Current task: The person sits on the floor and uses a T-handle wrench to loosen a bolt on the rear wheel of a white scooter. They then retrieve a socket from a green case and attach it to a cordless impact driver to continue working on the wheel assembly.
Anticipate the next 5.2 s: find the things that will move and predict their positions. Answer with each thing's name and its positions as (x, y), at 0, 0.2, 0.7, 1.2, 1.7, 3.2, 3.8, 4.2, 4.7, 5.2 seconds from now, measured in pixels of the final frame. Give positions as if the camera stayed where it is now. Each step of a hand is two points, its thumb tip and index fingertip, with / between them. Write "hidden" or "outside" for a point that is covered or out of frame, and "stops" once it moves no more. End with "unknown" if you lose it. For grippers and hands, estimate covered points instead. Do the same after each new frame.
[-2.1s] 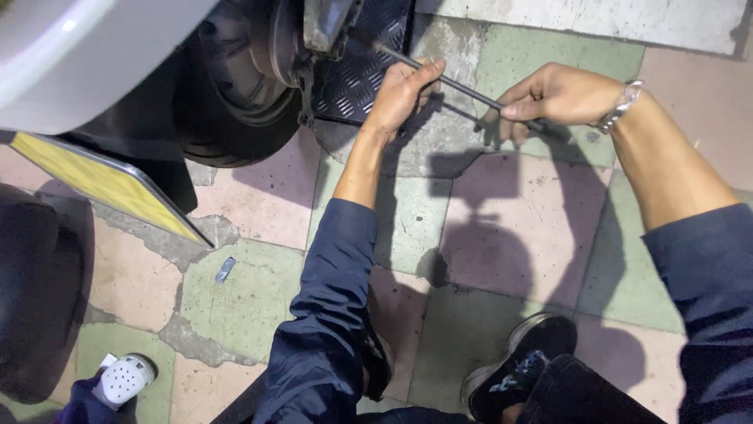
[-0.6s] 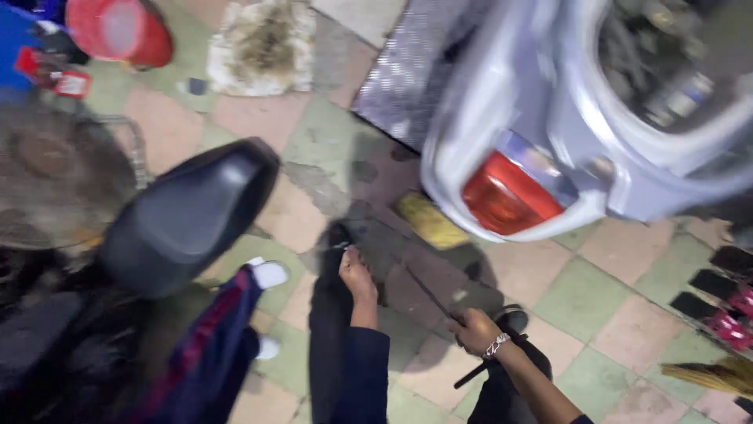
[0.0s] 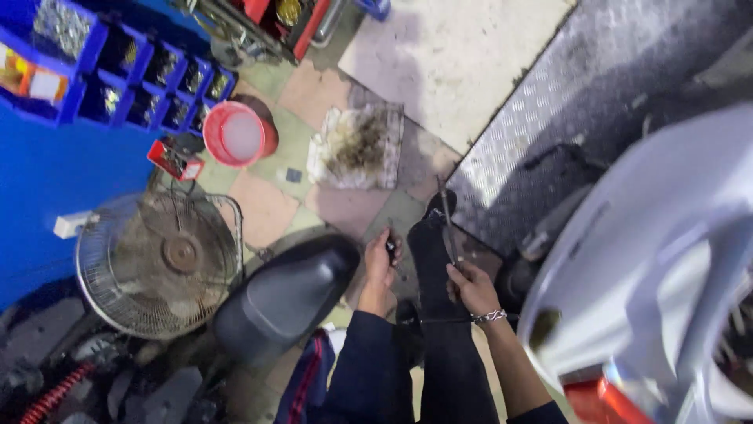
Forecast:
T-handle socket wrench: (451, 250) (443, 120) (435, 80) (432, 55) (438, 46) (470, 45) stops
blue cardboard box: (374, 7) (374, 7) (374, 7) (374, 7) (367, 0) outside outside outside stops
large steel tray: hidden hidden hidden (338, 6) (338, 6) (338, 6) outside outside outside outside
left hand: (388, 224)/(390, 238) (379, 123)/(387, 127) (378, 128)/(376, 135) (367, 79)/(369, 85) (368, 7)/(363, 23) outside (349, 14)/(348, 18) (381, 43)/(379, 47) (369, 46)/(364, 50) (394, 52)/(385, 54)
right hand: (447, 267)/(446, 281) (438, 156)/(437, 177) (427, 114)/(426, 126) (426, 96)/(425, 104) (434, 76)/(432, 84) outside (451, 5)/(455, 9) (415, 33)/(420, 27) (380, 59)/(393, 46) (459, 76)/(469, 62)

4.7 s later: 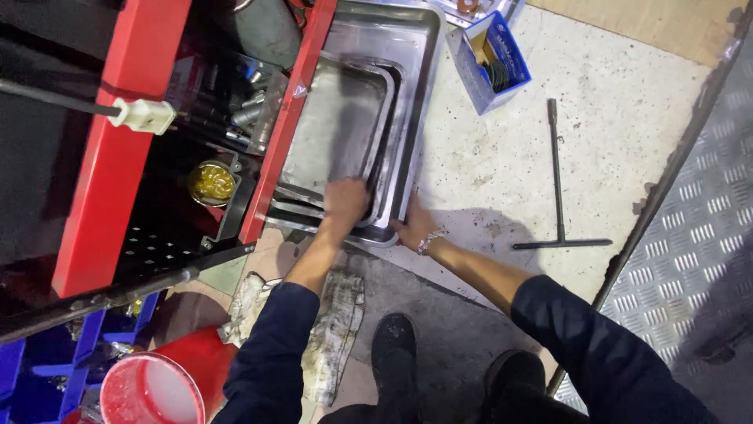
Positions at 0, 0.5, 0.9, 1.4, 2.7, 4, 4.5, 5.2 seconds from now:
T-handle socket wrench: (558, 180) (566, 182) (594, 331) outside outside outside outside outside
small steel tray: (338, 135) (474, 164) (719, 296) (736, 352) (673, 325) stops
large steel tray: (376, 118) (336, 120) stops
left hand: (363, 192)/(357, 196) (423, 257)/(404, 262) (555, 310)/(542, 304) (645, 378)/(619, 358) outside outside outside outside
right hand: (386, 219)/(404, 189) (531, 215)/(542, 188) (554, 326)/(569, 309) outside outside outside outside outside

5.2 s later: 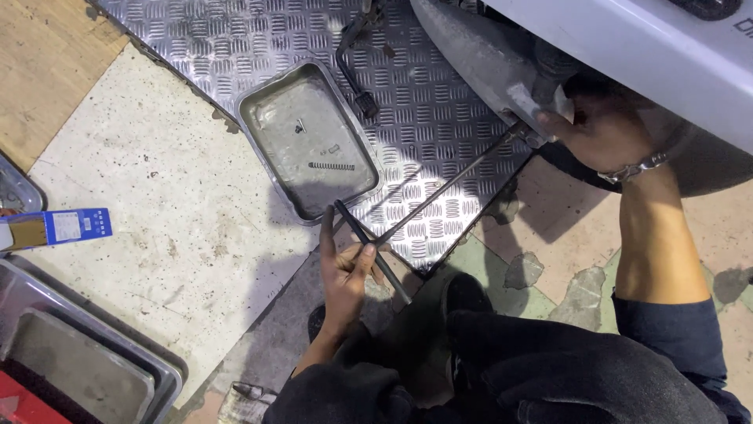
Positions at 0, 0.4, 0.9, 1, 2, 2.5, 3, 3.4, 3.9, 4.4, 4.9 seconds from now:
T-handle socket wrench: (445, 188) (445, 199) (460, 195) (463, 196) (467, 192) (450, 211) (447, 222) (441, 233) (447, 225) (357, 249) (259, 217)
left hand: (372, 248)/(330, 207) (393, 266)/(387, 259) (354, 249)/(361, 277) (350, 252)/(336, 249) (304, 223)/(316, 232) (501, 143)/(498, 125) (442, 164)/(442, 155) (426, 167)/(426, 168) (400, 199)/(390, 201) (369, 247)/(358, 249) (279, 243)/(257, 235)
right hand: (539, 115)/(569, 131) (536, 163)/(554, 153) (442, 206)/(440, 206) (448, 203)/(446, 206) (439, 190)/(444, 204) (427, 198)/(434, 232) (431, 216)/(430, 239) (426, 225)/(426, 252) (433, 217)/(432, 243) (414, 220)/(410, 219) (402, 215)/(401, 216)

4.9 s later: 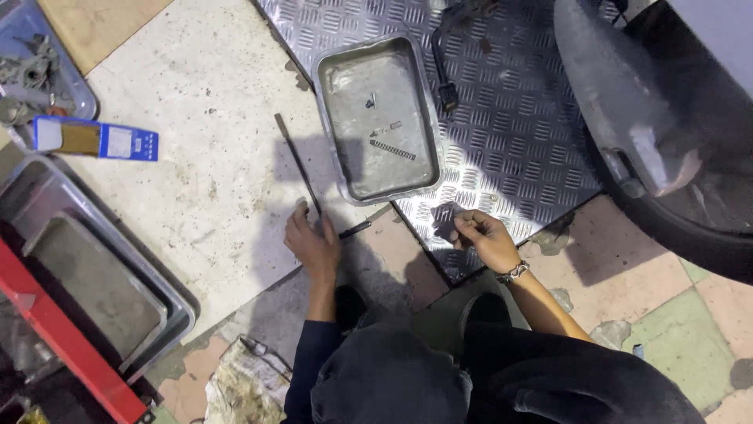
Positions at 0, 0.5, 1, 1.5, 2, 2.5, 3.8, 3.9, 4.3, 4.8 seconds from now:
left hand: (323, 214)/(304, 201) (336, 206)/(328, 197) (312, 217)/(306, 212) outside unknown
right hand: (455, 221)/(452, 221) (457, 221)/(456, 224) (424, 213)/(425, 215) (285, 250)/(292, 227) unknown

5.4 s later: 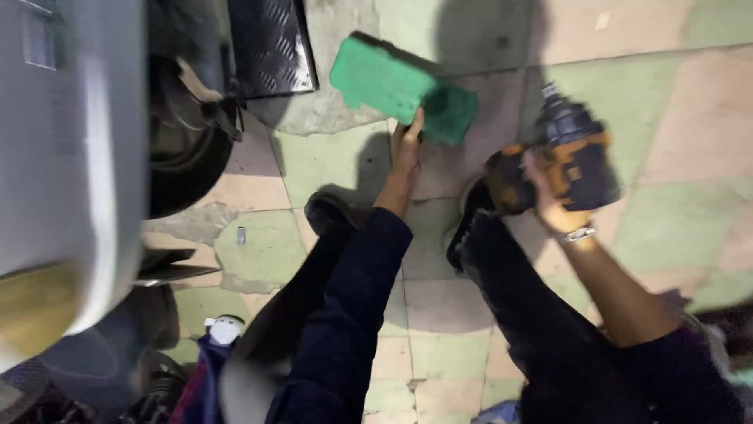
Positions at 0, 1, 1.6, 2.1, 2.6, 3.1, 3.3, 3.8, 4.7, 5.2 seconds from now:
orange and black cordless impact driver: (559, 159) (499, 98) (481, 105) (498, 79) (481, 87) (392, 132) (383, 132) (367, 150) (352, 163) (352, 163)
green socket case: (402, 90) (412, 62) (407, 72) (405, 59) (394, 83) stops
black deep socket: hidden (359, 71) (359, 71) (359, 71) (358, 76) (318, 111) (309, 121) (316, 130) (307, 150) (307, 150)
left hand: (422, 101)/(410, 98) (362, 66)/(366, 37) (357, 45)/(360, 25) (351, 75)/(361, 45) (368, 89)/(357, 71) (327, 111)/(322, 94) (319, 109)/(318, 116) (267, 88)/(231, 90) (251, 105)/(263, 114) (277, 98)/(278, 93)
right hand: (524, 155)/(536, 147) (475, 99)/(476, 102) (458, 111)/(463, 111) (468, 73)/(482, 81) (455, 88)/(467, 101) (379, 141)/(391, 151) (370, 148)/(393, 154) (349, 150)/(347, 154) (226, 13)/(228, 12) outside

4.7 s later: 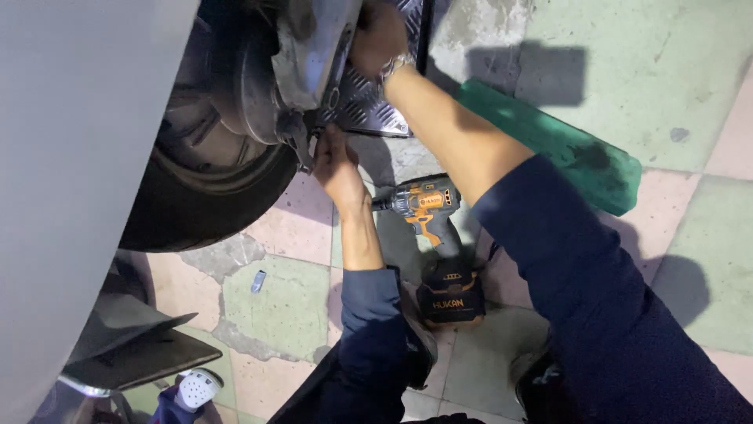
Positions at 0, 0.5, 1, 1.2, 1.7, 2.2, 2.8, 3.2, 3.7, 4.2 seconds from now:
orange and black cordless impact driver: (435, 236) (435, 236) (445, 223) (444, 230) (445, 231) (463, 141) (452, 121) (441, 120) (442, 122) (450, 129)
black deep socket: (379, 204) (379, 204) (377, 204) (376, 204) (375, 204) (382, 65) (366, 48) (363, 50) (378, 52) (378, 55)
left hand: (331, 128)/(343, 143) (366, 129)/(368, 124) (406, 165)/(383, 186) (395, 178)/(400, 220) (378, 190)/(381, 199) (384, 72)/(398, 59) (371, 53)/(379, 38) (362, 54)/(362, 37) (341, 64)/(342, 48) (324, 72)/(331, 54)
right hand: (339, 16)/(340, 18) (357, 7)/outside (482, 35)/(493, 51) (491, 64)/(509, 98) (434, 227)/(457, 227) (421, 137)/(427, 146) (412, 119)/(411, 121) (407, 116)/(404, 122) (410, 118)/(403, 127) (414, 131)/(419, 133)

